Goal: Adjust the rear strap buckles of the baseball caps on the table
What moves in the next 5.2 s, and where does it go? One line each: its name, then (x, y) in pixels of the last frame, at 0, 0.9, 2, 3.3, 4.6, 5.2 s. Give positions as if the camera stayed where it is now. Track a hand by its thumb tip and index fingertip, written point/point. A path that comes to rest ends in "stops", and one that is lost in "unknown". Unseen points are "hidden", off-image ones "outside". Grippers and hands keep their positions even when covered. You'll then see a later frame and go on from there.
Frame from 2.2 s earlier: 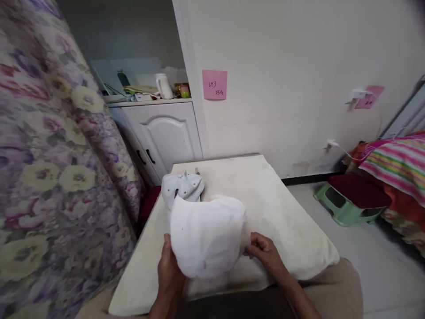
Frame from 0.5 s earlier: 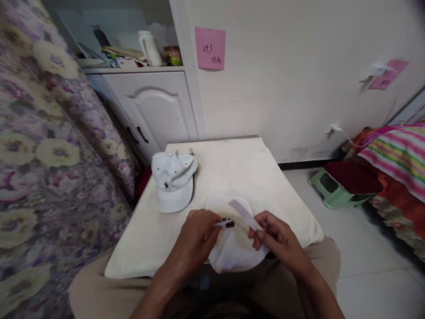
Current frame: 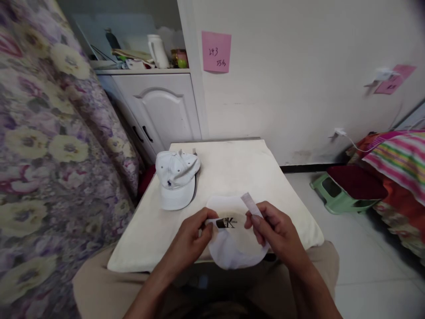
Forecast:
left hand: (214, 224)/(218, 224) (214, 232)/(215, 231) (217, 233)/(220, 234) (217, 232)/(222, 235) (221, 234)/(224, 236) (221, 234)/(224, 236)
right hand: (253, 215)/(248, 223) (232, 223)/(232, 233) (233, 232)/(226, 236) (231, 232)/(223, 235) (231, 234)/(227, 240) (231, 235)/(227, 240)

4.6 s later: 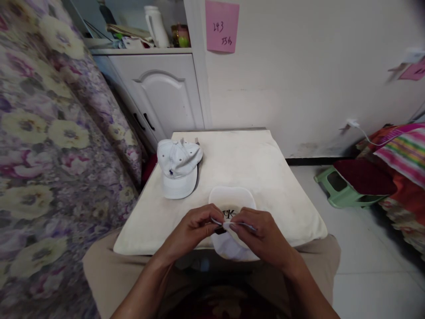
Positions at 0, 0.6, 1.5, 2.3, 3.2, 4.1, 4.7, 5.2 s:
left hand: (222, 225)/(225, 227) (222, 225)/(225, 228) (226, 227)/(228, 232) (226, 226)/(226, 230) (225, 225)/(224, 223) (230, 228)/(226, 228) (222, 213)/(226, 221) (229, 232)/(227, 226)
right hand: (233, 226)/(229, 232) (233, 226)/(229, 232) (230, 230)/(230, 237) (232, 229)/(234, 236) (238, 232)/(239, 239) (227, 236)/(228, 238) (228, 238)/(226, 237) (229, 233)/(227, 237)

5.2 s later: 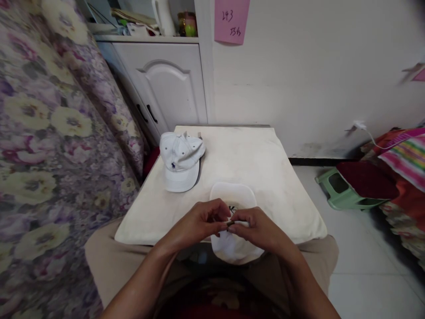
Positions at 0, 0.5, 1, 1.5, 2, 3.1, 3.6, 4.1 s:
white cap with CK logo: (236, 226) (235, 226) (238, 229) (247, 263) (237, 206) (233, 184) (232, 188) (230, 190)
left hand: (231, 227)/(228, 221) (230, 216)/(230, 227) (236, 227)/(235, 232) (219, 215)/(220, 218) (221, 166)/(225, 173) (214, 163)/(223, 160) (214, 168)/(221, 166) (214, 179)/(222, 176)
right hand: (230, 228)/(228, 231) (232, 222)/(234, 231) (234, 218)/(245, 230) (280, 220)/(270, 222) (257, 175)/(255, 175) (254, 167)/(250, 166) (252, 171)/(247, 170) (256, 180)/(254, 176)

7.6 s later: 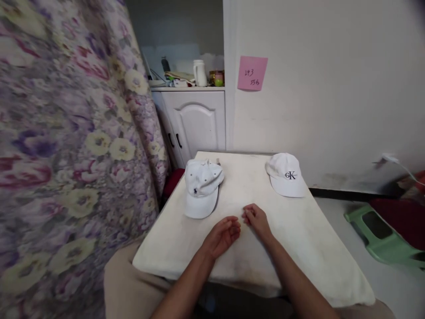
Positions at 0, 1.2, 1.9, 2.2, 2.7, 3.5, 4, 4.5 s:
pale blue cap with small dark logo: (203, 187) (203, 187) (201, 171) (225, 177) (251, 212) (252, 226) (262, 218) (259, 268)
left hand: (232, 223)/(235, 219) (189, 224)/(188, 217) (193, 189)/(192, 178) (221, 202)/(222, 191) (233, 223)/(241, 218) (230, 204)/(234, 203) (230, 196)/(232, 193) (236, 242)/(231, 243)
right hand: (246, 209)/(244, 210) (244, 215)/(242, 215) (243, 215)/(241, 214) (255, 203)/(247, 205) (269, 203)/(263, 202) (280, 203)/(269, 204) (307, 213)/(296, 199) (295, 272)/(285, 266)

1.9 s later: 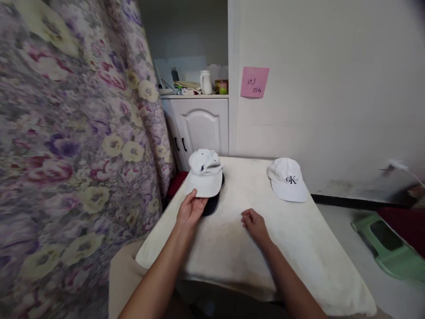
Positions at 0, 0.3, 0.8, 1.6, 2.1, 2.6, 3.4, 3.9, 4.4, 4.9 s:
pale blue cap with small dark logo: (205, 173) (228, 179) (252, 214) (253, 227) (261, 218) (257, 267) (253, 276) (252, 278) (248, 274) (249, 274)
left hand: (197, 190)/(196, 179) (222, 203)/(224, 192) (234, 224)/(242, 219) (230, 204)/(235, 203) (230, 195)/(232, 193) (235, 238)/(230, 240) (237, 247)/(238, 251) (235, 247)/(240, 254) (243, 259)/(244, 261) (243, 258)/(244, 261)
right hand: (244, 216)/(242, 216) (255, 205)/(247, 207) (269, 206)/(264, 204) (280, 206)/(269, 206) (303, 214)/(294, 201) (290, 271)/(282, 265) (275, 278)/(272, 274) (280, 269)/(277, 265) (250, 254)/(248, 254) (243, 257)/(247, 255)

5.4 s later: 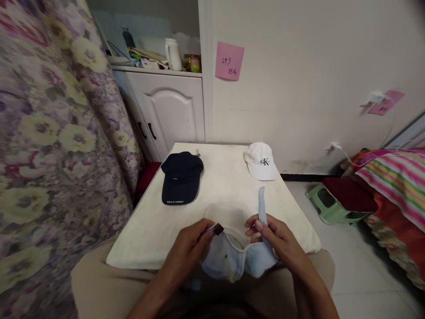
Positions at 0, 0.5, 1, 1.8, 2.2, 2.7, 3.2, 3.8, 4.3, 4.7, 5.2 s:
left hand: (216, 230)/(219, 237) (215, 230)/(220, 236) (215, 231)/(219, 238) (216, 233)/(218, 240) (217, 233)/(218, 240) (220, 235)/(221, 241) (222, 235)/(223, 239) (224, 237)/(226, 241) (226, 236)/(226, 243) stops
right hand: (256, 222)/(247, 225) (257, 215)/(252, 221) (235, 225)/(235, 231) (228, 230)/(228, 235) (228, 232)/(230, 238) (230, 231)/(232, 238) (232, 235)/(235, 239) stops

